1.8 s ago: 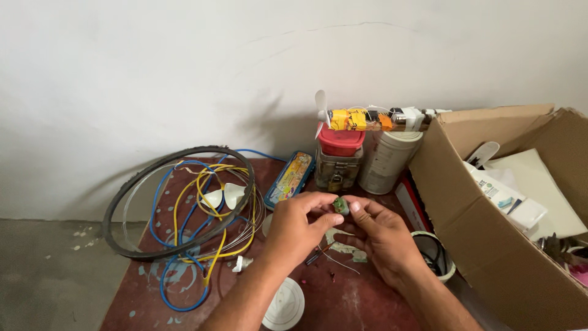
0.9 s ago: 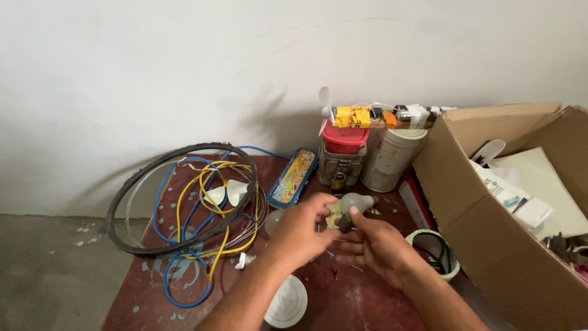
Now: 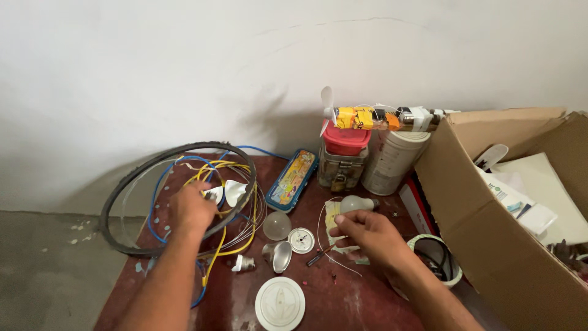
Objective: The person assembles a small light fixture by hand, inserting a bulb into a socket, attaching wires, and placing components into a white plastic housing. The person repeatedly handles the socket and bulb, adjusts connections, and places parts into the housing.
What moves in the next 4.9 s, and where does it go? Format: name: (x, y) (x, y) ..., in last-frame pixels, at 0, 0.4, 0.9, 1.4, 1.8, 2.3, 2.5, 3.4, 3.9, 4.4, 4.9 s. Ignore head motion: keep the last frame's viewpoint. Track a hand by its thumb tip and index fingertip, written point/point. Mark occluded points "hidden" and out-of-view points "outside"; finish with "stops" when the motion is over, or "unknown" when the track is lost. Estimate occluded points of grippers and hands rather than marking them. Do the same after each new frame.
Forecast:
small metal motor with green end: (210, 196) (205, 205) (196, 220) stops
white plastic jar of parts: (434, 261) (434, 261) (410, 272) (375, 259) (362, 250) (355, 257) (359, 255) (364, 253) (353, 257) (357, 253) (360, 257)
left hand: (211, 200)/(207, 186) (193, 213)/(185, 198) (266, 193)/(259, 187) (320, 237)/(314, 230) (329, 238)/(330, 232) (332, 255)/(335, 253) (349, 257)/(353, 245) (344, 266)/(353, 262) (334, 263)/(336, 242) (334, 266)/(348, 254) (340, 274)/(354, 264)
right hand: (340, 219)/(335, 226) (386, 211)/(386, 202) (415, 288)/(385, 229) (374, 269)/(366, 198) (365, 275)/(352, 221) (352, 278)/(338, 228) (357, 279)/(343, 222) (355, 279)/(346, 225) (351, 278)/(338, 229) (354, 280)/(344, 228) (357, 282)/(342, 230)

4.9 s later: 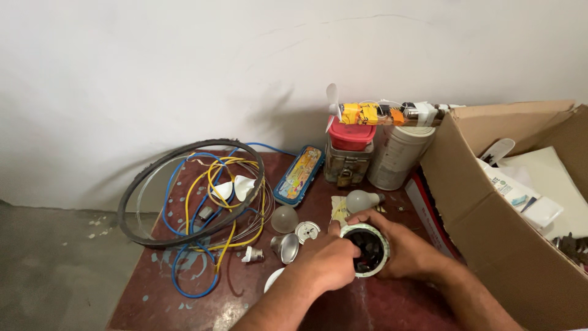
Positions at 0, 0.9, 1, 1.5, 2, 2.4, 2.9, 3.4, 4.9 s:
left hand: (345, 269)/(359, 259) (344, 252)/(352, 240) (349, 249)/(350, 247) (363, 250)/(356, 245) (369, 263)/(362, 248) (360, 257)/(360, 254) (346, 265)/(349, 265) (348, 266)/(358, 262) (361, 266)/(364, 266)
right hand: (362, 276)/(347, 225) (361, 271)/(352, 218) (364, 271)/(355, 214) (365, 272)/(354, 221) (363, 266)/(350, 218) (358, 269)/(343, 220) (352, 273)/(343, 221) (349, 274)/(339, 224) (357, 277)/(348, 231)

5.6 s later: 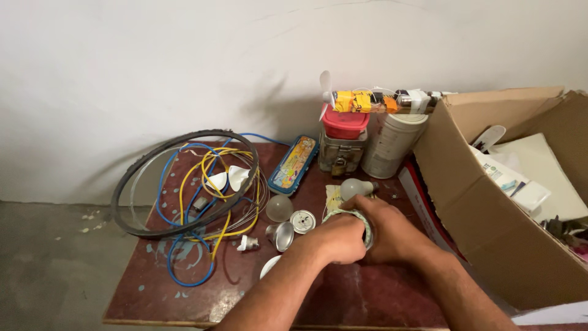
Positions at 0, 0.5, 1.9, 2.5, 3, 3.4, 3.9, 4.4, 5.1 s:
white plastic jar of parts: (358, 226) (358, 228) (371, 229) (374, 228) (375, 229) (374, 227) (373, 232) (372, 227) (394, 236)
left hand: (352, 246)/(355, 242) (354, 251)/(358, 250) (358, 230)/(367, 224) (372, 231)/(364, 225) (365, 237)/(356, 222) (359, 220)/(356, 215) (361, 223)/(360, 222) (370, 215)/(368, 208) (345, 195)/(348, 197)
right hand: (352, 256)/(344, 208) (351, 255)/(341, 211) (368, 256)/(358, 206) (367, 257)/(357, 209) (366, 253)/(356, 206) (363, 253)/(362, 207) (365, 255)/(357, 206) (371, 251)/(369, 205) (397, 259)/(399, 192)

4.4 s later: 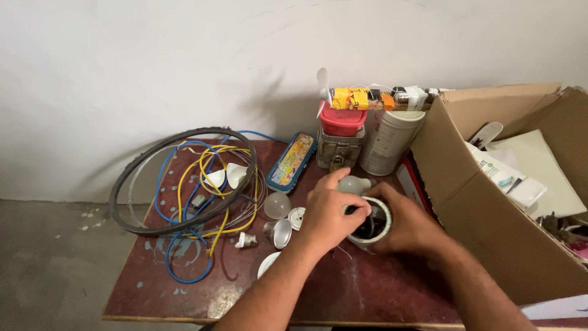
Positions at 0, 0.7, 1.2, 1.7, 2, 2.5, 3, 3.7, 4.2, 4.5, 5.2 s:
white plastic jar of parts: (369, 223) (392, 233) (393, 244) stops
small silver motor with dark end: hidden (358, 201) (348, 196) (356, 192) (357, 193) (357, 193) (357, 195) (368, 190) (362, 199) (360, 192) (362, 181)
small black-handled screwdriver: (313, 236) (313, 236) (313, 236) (313, 236) (313, 236) (313, 236) (313, 236) (322, 208) (327, 192) (315, 164) (331, 174)
left hand: (367, 211)/(365, 205) (342, 192)/(345, 194) (331, 186)/(336, 187) (341, 191)/(346, 183) (339, 183)/(333, 196) (334, 184)/(329, 207) (336, 176)/(331, 207) (321, 225)/(321, 227) (326, 198)/(326, 199) (311, 174)/(314, 176) (343, 176)/(338, 176)
right hand: (368, 248)/(366, 202) (394, 256)/(396, 189) (369, 221)/(374, 178) (359, 203)/(355, 187) (358, 204)/(353, 190) (358, 204)/(352, 192) (357, 202)/(349, 193) (363, 198)/(366, 191) (356, 209)/(361, 196) (353, 204)/(357, 188) (359, 191)/(353, 176)

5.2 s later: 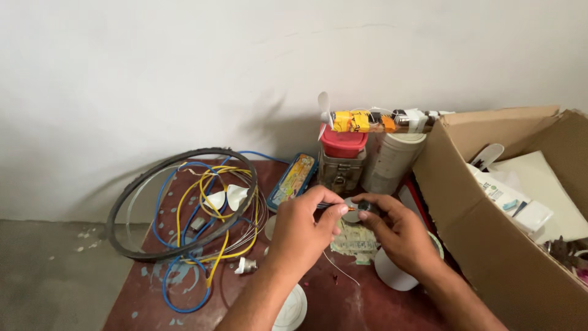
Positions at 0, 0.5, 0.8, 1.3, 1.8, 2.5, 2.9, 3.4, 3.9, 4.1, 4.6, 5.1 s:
left hand: (346, 206)/(342, 205) (348, 211)/(343, 208) (336, 211)/(336, 212) (332, 206)/(332, 208) (340, 213)/(336, 211) (333, 210)/(331, 215) stops

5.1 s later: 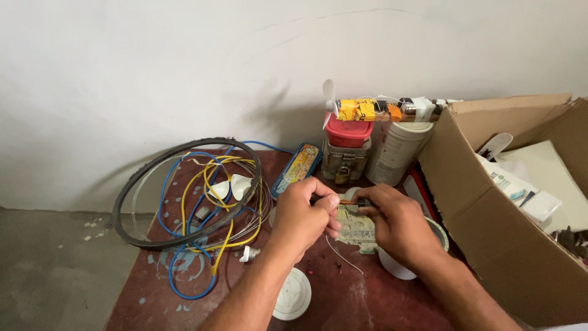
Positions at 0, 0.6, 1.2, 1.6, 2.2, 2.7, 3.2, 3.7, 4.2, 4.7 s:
small silver motor with dark end: (363, 202) (362, 203) (364, 204) (362, 201) (369, 199) (373, 200) (375, 202) (380, 206) (376, 211) (374, 213)
small black-handled screwdriver: (338, 201) (337, 203) (337, 203) (336, 193) (337, 194) (346, 196) (348, 197) (352, 203) (349, 207) (347, 208)
left hand: (336, 196)/(335, 201) (335, 198)/(335, 204) (335, 199)/(335, 203) (334, 188)/(334, 193) (333, 192)/(330, 193) (344, 197)/(341, 193) (346, 197)/(341, 195) (350, 201)/(347, 202) (346, 204)/(345, 206) (344, 205)/(342, 208)
right hand: (368, 209)/(358, 195) (367, 211)/(359, 195) (367, 210)/(360, 195) (364, 208)/(354, 196) (374, 197)/(351, 194) (383, 189)/(358, 197) (382, 186)/(355, 199) (383, 180)/(372, 213) (373, 186)/(370, 220) (370, 188)/(369, 222)

